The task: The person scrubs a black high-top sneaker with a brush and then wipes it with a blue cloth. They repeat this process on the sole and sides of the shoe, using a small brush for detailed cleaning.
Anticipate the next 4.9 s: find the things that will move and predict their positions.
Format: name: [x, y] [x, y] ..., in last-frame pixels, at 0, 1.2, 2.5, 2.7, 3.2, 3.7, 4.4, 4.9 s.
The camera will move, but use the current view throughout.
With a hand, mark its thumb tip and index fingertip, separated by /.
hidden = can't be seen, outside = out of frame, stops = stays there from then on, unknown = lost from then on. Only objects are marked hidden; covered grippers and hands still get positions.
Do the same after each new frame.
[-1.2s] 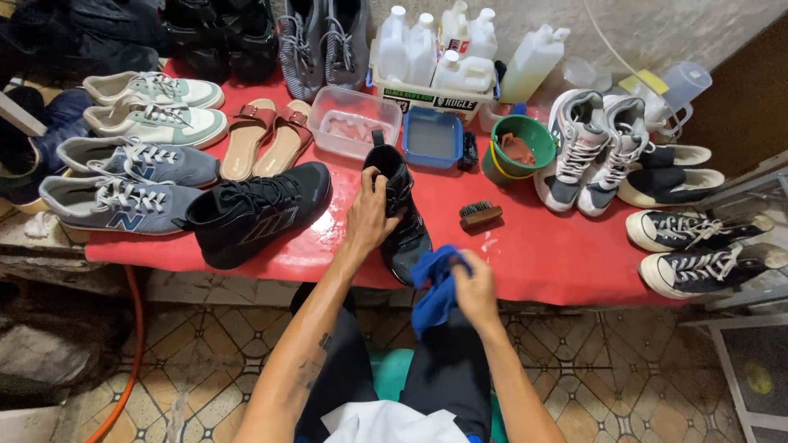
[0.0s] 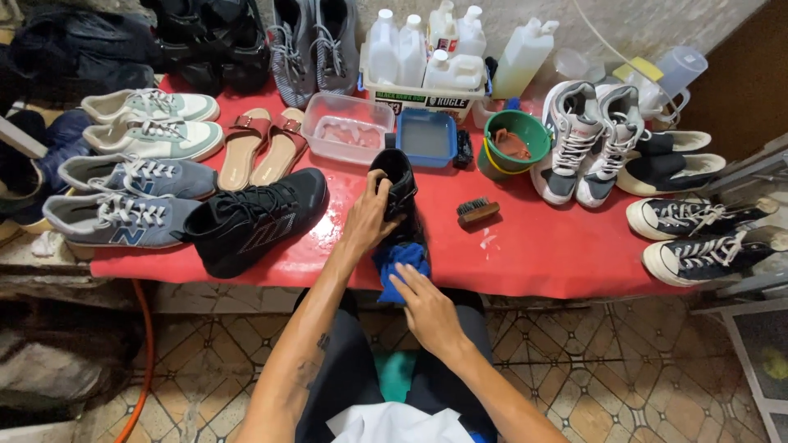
blue cloth: [400, 268] [427, 240] [410, 263] [403, 266] [419, 261] [404, 268] [441, 250] [411, 272]
right hand: [408, 306]/[392, 277] [439, 261]/[427, 223] [407, 289]/[400, 260] [401, 289]/[384, 266] [435, 282]/[421, 255] [398, 290]/[383, 269] [445, 242]/[451, 229] [399, 290]/[399, 273]

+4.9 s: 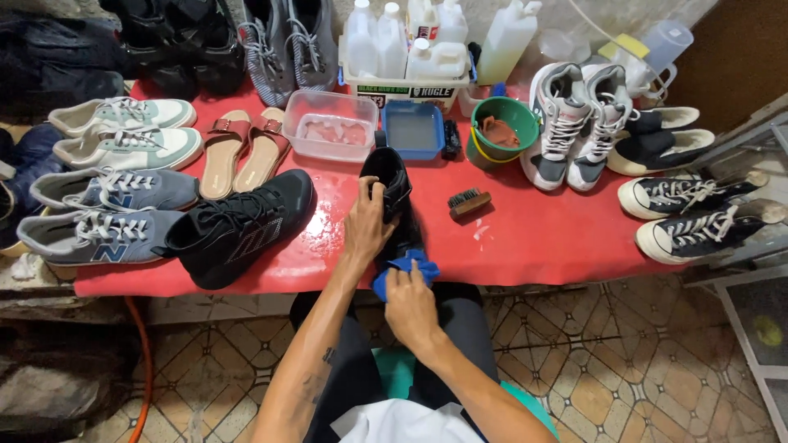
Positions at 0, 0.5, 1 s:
blue cloth: [405, 272] [412, 287] [563, 231]
left hand: [398, 217]/[383, 195] [400, 220]/[385, 195] [403, 201]/[384, 189]
right hand: [394, 291]/[393, 274] [429, 306]/[410, 295] [568, 224]/[585, 217]

